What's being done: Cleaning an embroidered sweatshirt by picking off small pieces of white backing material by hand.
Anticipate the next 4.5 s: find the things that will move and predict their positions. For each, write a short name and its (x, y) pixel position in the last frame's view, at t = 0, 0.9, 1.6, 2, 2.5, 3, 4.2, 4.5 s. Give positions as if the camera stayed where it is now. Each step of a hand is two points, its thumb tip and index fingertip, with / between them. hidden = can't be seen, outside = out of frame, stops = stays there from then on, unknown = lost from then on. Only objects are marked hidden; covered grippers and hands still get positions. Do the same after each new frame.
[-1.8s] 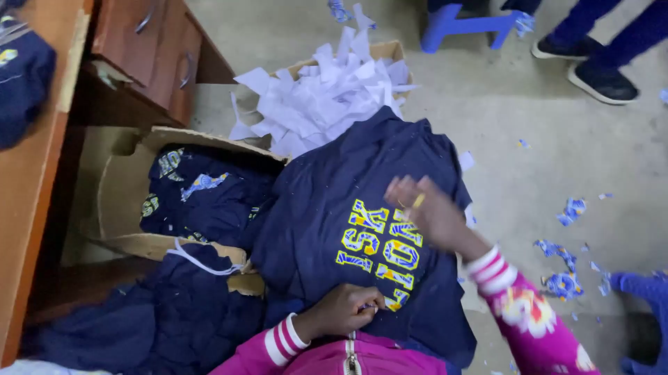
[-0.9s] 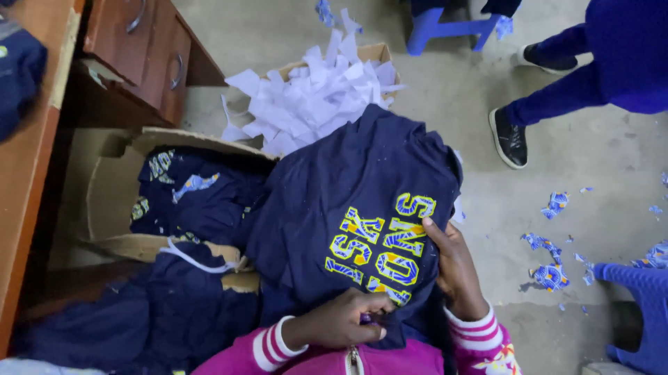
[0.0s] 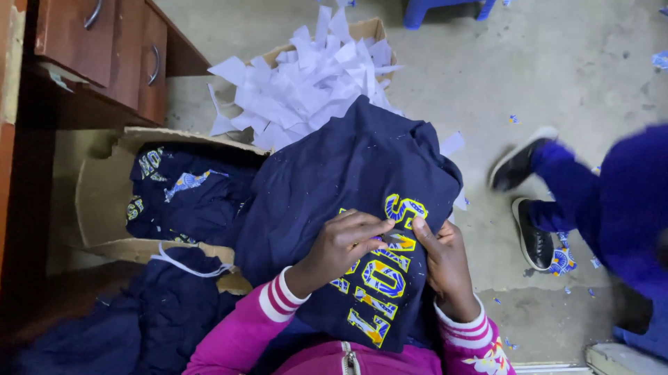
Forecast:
small purple thread snips: (382, 239) (387, 240) (378, 234) (375, 233) (373, 235) (378, 238) (365, 233) (363, 230)
left hand: (388, 245)/(396, 222) (388, 238)/(399, 230) (377, 237)/(389, 222) (373, 236)/(381, 221) (369, 245)/(375, 227) (370, 241)/(381, 230) (362, 234)/(367, 215) (358, 231)/(369, 217)
right hand: (411, 212)/(405, 220) (408, 210)/(406, 223) (405, 216)/(398, 225) (411, 218)/(401, 217) (390, 230)/(391, 213) (395, 235)/(396, 220) (396, 258)/(395, 229) (397, 260)/(394, 231)

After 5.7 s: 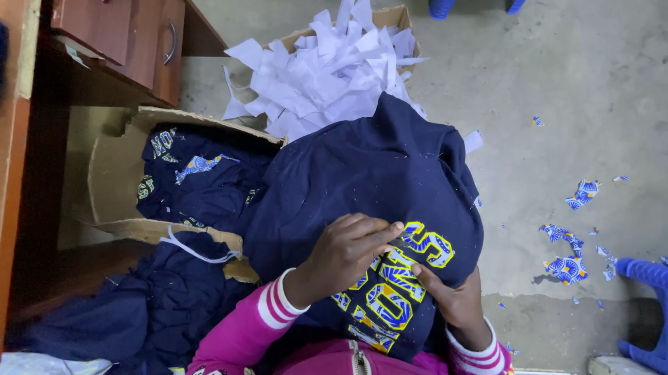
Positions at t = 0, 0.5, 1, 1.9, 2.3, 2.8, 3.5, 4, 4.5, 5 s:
small purple thread snips: (392, 241) (391, 239) (397, 232) (391, 237) (391, 237) (393, 237) (392, 237) (393, 236) (402, 236) (407, 239)
left hand: (388, 243)/(402, 227) (388, 243)/(401, 224) (388, 238)/(401, 221) (384, 238)/(396, 225) (384, 238)/(397, 226) (385, 239)/(402, 226) (385, 239)/(400, 227) (384, 241)/(397, 227) (401, 238)/(412, 218) (406, 242)/(419, 227)
right hand: (415, 267)/(423, 237) (410, 269)/(416, 239) (412, 262)/(423, 234) (415, 265)/(421, 228) (415, 265)/(418, 229) (416, 264)/(425, 227) (416, 264)/(420, 228) (413, 264)/(418, 228) (416, 257)/(453, 230) (416, 261)/(446, 236)

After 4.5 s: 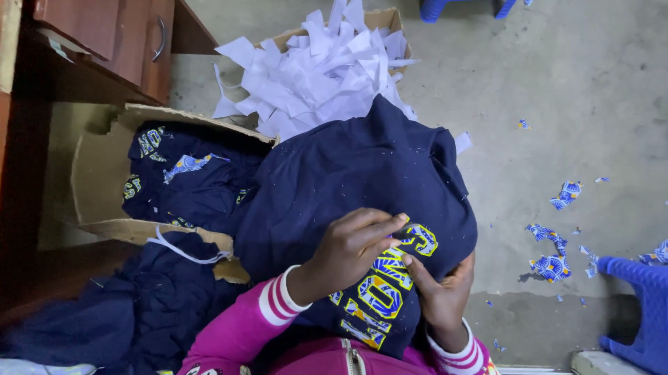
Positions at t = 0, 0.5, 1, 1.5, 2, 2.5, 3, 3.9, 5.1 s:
navy sweatshirt with ISK LIONS lettering: (378, 202) (379, 201) (376, 200) (376, 199) (366, 220) (368, 226) (388, 227) (393, 250) (387, 243)
small purple thread snips: (395, 234) (400, 237) (399, 231) (396, 226) (365, 279) (391, 279) (348, 266) (367, 251) (341, 226)
left hand: (394, 237)/(404, 217) (399, 241)/(412, 226) (396, 235)/(408, 219) (389, 234)/(399, 214) (378, 287)/(385, 266) (406, 288)/(402, 258) (355, 275)/(350, 252) (376, 255)/(384, 246) (343, 232)/(346, 214)
right hand: (408, 256)/(444, 229) (408, 259)/(437, 234) (407, 260)/(436, 234) (408, 259)/(432, 227) (396, 246)/(395, 230) (431, 259)/(437, 225) (485, 220)/(492, 210) (414, 247)/(397, 236) (447, 283)/(433, 222)

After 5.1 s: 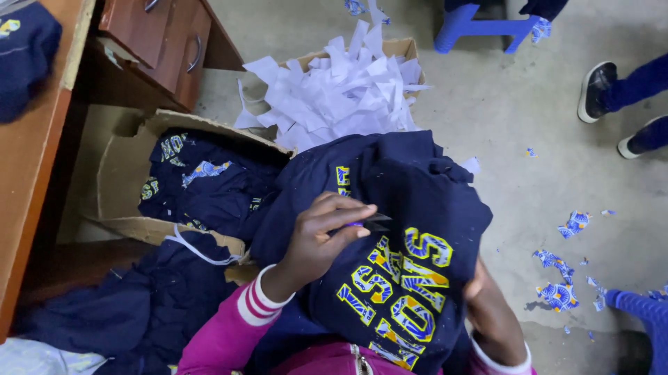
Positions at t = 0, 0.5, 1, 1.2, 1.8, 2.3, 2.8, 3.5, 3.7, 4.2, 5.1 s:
navy sweatshirt with ISK LIONS lettering: (405, 245) (416, 240) (410, 239) (412, 239) (414, 240) (418, 242) (420, 240) (418, 243) (418, 243) (418, 244) (408, 246)
small purple thread snips: (367, 222) (364, 276) (371, 256) (375, 253) (391, 252) (390, 250) (384, 248) (379, 260) (379, 261) (371, 250) (365, 249)
left hand: (368, 228)/(373, 210) (375, 282)/(380, 265) (381, 260)/(386, 241) (380, 256)/(385, 238) (382, 253)/(390, 240) (382, 250)/(392, 241) (378, 248)/(387, 236) (382, 267)/(376, 247) (379, 265)/(375, 247) (371, 255)/(373, 238) (365, 254)/(374, 244)
right hand: (463, 283)/(448, 229) (453, 265)/(427, 242) (422, 275)/(422, 240) (459, 247)/(435, 229) (415, 260)/(423, 235) (416, 264)/(425, 238) (416, 270)/(411, 256) (426, 293)/(420, 283) (425, 293)/(422, 283) (419, 282)/(400, 259) (424, 270)/(408, 257)

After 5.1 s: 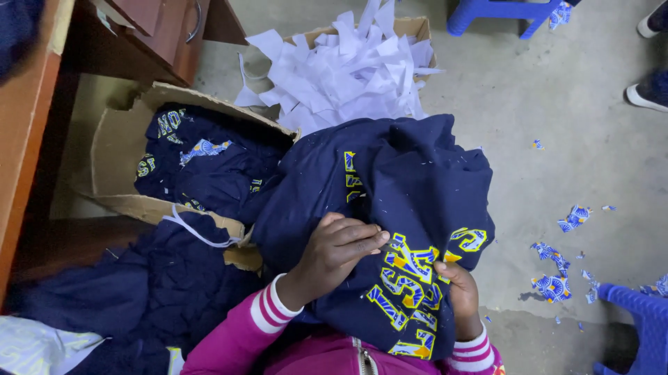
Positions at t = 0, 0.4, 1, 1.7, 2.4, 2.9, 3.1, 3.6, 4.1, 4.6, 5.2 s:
small purple thread snips: (378, 242) (377, 244) (376, 238) (384, 263) (390, 267) (389, 271) (387, 270) (381, 264) (396, 288) (398, 290) (400, 293)
left hand: (377, 247)/(388, 236) (377, 248)/(386, 240) (377, 242)/(384, 230) (380, 266)/(387, 252) (387, 270)/(393, 255) (385, 272)/(393, 260) (388, 271)/(395, 264) (390, 277)/(397, 264) (399, 300)/(408, 281) (397, 359)/(430, 344) (381, 309)/(411, 308)
right hand: (434, 263)/(416, 249) (433, 258)/(407, 243) (432, 253)/(405, 244) (432, 249)/(424, 244) (431, 246)/(414, 242) (429, 253)/(425, 238) (426, 254)/(425, 234) (433, 254)/(429, 235) (440, 255)/(442, 243) (455, 287)/(450, 269) (422, 295)/(419, 262)

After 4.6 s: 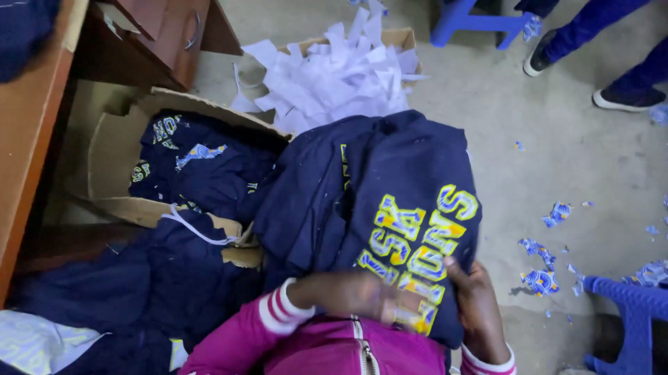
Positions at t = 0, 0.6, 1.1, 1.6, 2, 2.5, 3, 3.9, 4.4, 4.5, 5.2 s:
navy sweatshirt with ISK LIONS lettering: (407, 224) (402, 209) (396, 199) stops
small purple thread snips: (391, 263) (393, 267) (368, 254) (370, 252) (366, 230) (369, 225) (373, 226) (371, 225) (373, 249) (366, 241) (381, 245)
left hand: (394, 320)/(423, 309) (376, 283)/(404, 279) (370, 259)/(381, 233) (374, 261)/(385, 231) (369, 236)/(378, 217) (369, 232)/(379, 215) (367, 229)/(377, 216) (369, 229)/(380, 218) (369, 258)/(376, 238) (363, 248)/(369, 225) (376, 252)/(384, 231)
right hand: (444, 259)/(438, 246) (414, 272)/(410, 245) (408, 232)/(403, 218) (416, 258)/(411, 248) (411, 250)/(408, 233) (410, 247)/(403, 232) (412, 249)/(405, 233) (411, 247)/(404, 231) (409, 236)/(404, 230) (410, 239)/(404, 233) (415, 240)/(415, 224)

